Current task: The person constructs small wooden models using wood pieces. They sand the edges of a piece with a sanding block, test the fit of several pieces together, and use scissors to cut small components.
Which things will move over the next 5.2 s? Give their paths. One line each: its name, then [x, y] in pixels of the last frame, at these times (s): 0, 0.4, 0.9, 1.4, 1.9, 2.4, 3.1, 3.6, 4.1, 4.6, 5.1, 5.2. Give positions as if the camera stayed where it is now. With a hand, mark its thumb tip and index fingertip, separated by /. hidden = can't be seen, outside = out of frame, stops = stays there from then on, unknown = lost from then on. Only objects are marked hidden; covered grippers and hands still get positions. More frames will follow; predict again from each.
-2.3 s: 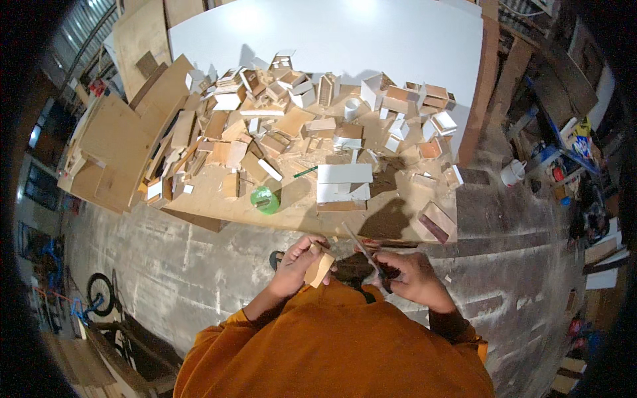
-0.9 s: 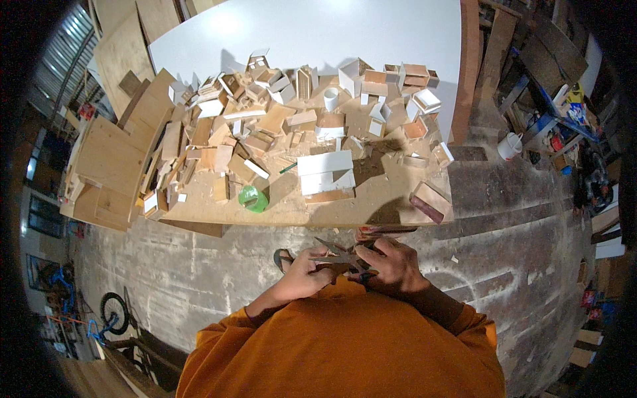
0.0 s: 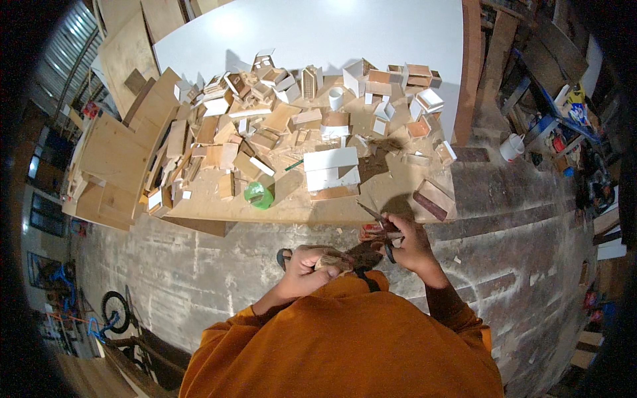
black-handled scissors: [382, 229] [363, 238] [363, 229] [356, 247] [354, 248] [353, 252] [355, 255] [356, 259] stops
small wooden piece with white face: [334, 261] [337, 251] [338, 253] [322, 241] [322, 243] [321, 243] [324, 249] stops
left hand: [335, 273]/[344, 265] [333, 255]/[341, 231] [347, 266]/[342, 236] [333, 254]/[319, 215] [329, 254]/[313, 205] [330, 254]/[305, 204] [335, 260]/[306, 206] [333, 264]/[304, 209] [333, 262]/[304, 206] [333, 260]/[307, 205] [330, 264]/[302, 208] [329, 264]/[300, 207]
right hand: [377, 248]/[384, 217] [344, 266]/[349, 239] [349, 251]/[351, 229] [360, 270]/[369, 241] [355, 274]/[363, 248] [355, 282]/[360, 252] [356, 277]/[363, 253] [361, 285]/[356, 272] [363, 281]/[365, 251] [363, 277]/[368, 257] [369, 283]/[361, 279] [363, 282]/[357, 273]

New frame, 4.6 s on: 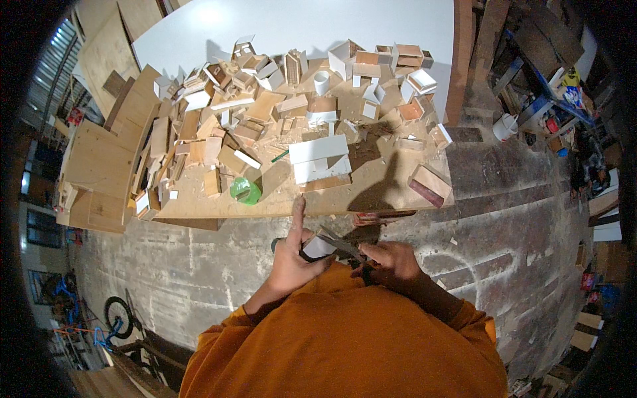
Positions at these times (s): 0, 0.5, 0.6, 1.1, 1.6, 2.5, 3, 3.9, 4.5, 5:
black-handled scissors: [352, 252] [355, 256] [356, 255] [354, 256] [367, 258] [380, 187] [371, 176] stops
small wooden piece with white face: [317, 247] [317, 248] [316, 248] [318, 251] [318, 252] [312, 263] [327, 249] [330, 245] [326, 246] [336, 248]
left hand: [327, 256]/[296, 199] [324, 261]/[291, 203] [324, 261]/[289, 203] [326, 259]/[296, 204] [328, 261]/[297, 204] [313, 268]/[318, 240] [334, 264]/[321, 215] [330, 251]/[329, 214] [330, 258]/[321, 210] [328, 248]/[338, 220]
right hand: [360, 271]/[364, 250] [367, 279]/[357, 274] [360, 279]/[353, 268] [358, 279]/[368, 257] [364, 282]/[360, 271] [380, 198]/[390, 177] [369, 193]/[378, 191] [343, 244]/[351, 243] [347, 244]/[348, 241] [348, 243]/[353, 237]

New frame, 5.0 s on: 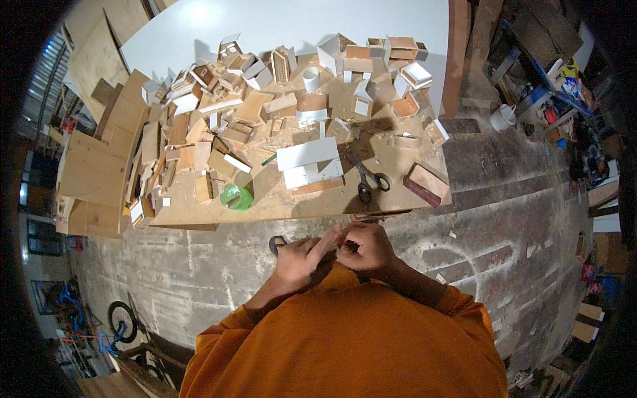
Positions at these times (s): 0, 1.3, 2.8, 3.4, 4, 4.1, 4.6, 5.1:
small wooden piece with white face: [329, 253] [321, 251] [322, 259] [326, 261] [330, 254] [313, 260] [299, 262] [311, 257]
left hand: [322, 252]/[331, 225] [326, 259]/[322, 218] [322, 266]/[323, 234] [320, 269]/[325, 244] [327, 264]/[330, 238] [321, 266]/[311, 236] [314, 275]/[291, 227] [319, 274]/[317, 235]
right hand: [341, 248]/[347, 242] [337, 250]/[345, 248] [340, 258]/[345, 257] [337, 260]/[342, 255] [343, 250]/[346, 242] [373, 222]/[376, 218] [326, 268]/[316, 246] [330, 275]/[318, 269]

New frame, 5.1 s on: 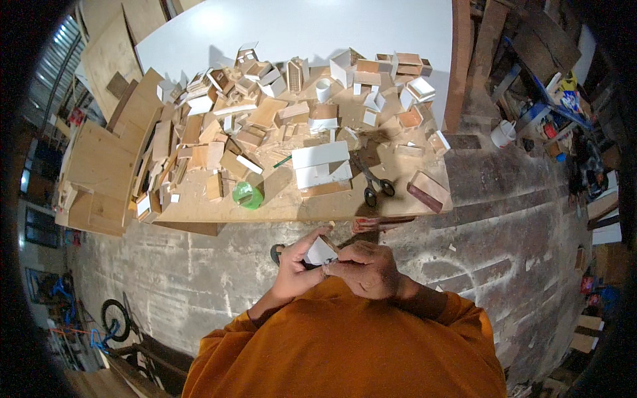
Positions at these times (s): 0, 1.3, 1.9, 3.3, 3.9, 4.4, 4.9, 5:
small wooden piece with white face: [320, 252] [312, 235] [325, 242] hidden [290, 233] [288, 171] [295, 175] [295, 174]
left hand: [327, 271]/[326, 232] [297, 228]/[318, 218] [317, 247]/[328, 213] [319, 274]/[335, 258] [288, 246]/[296, 221] [292, 184]/[287, 160] [300, 188]/[292, 164] [300, 188]/[292, 163]
right hand: [339, 270]/[327, 261] [363, 249]/[371, 247] [359, 248]/[355, 242] [339, 175]/[336, 143] [339, 172]/[332, 144] stops

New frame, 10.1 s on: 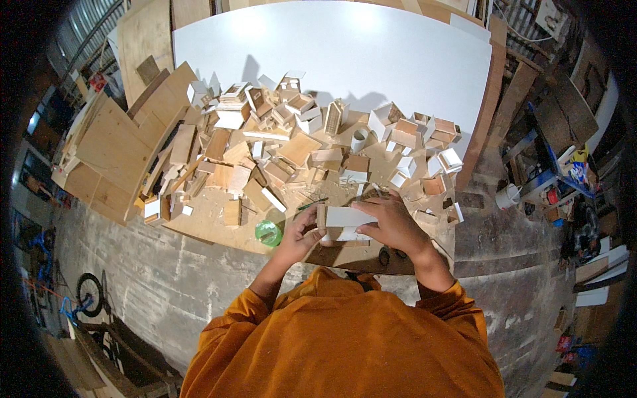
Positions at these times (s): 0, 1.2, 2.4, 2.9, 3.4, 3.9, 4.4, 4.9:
small wooden piece with white face: [320, 217] [318, 219] [305, 235] [316, 254] [293, 266] [275, 271] [287, 262] [289, 258]
left hand: [325, 231]/[320, 205] [321, 231]/[322, 211] [307, 255]/[306, 226] [326, 274]/[318, 241] [298, 279]/[293, 252] [281, 284]/[274, 260] [287, 272]/[285, 250] [288, 271]/[287, 244]
right hand: [361, 231]/[358, 206] [360, 231]/[358, 208] [358, 227]/[359, 218] [335, 262]/[335, 246] [429, 222]/[428, 216] [330, 266]/[328, 260] [275, 244]/[274, 233] [278, 231]/[280, 225]

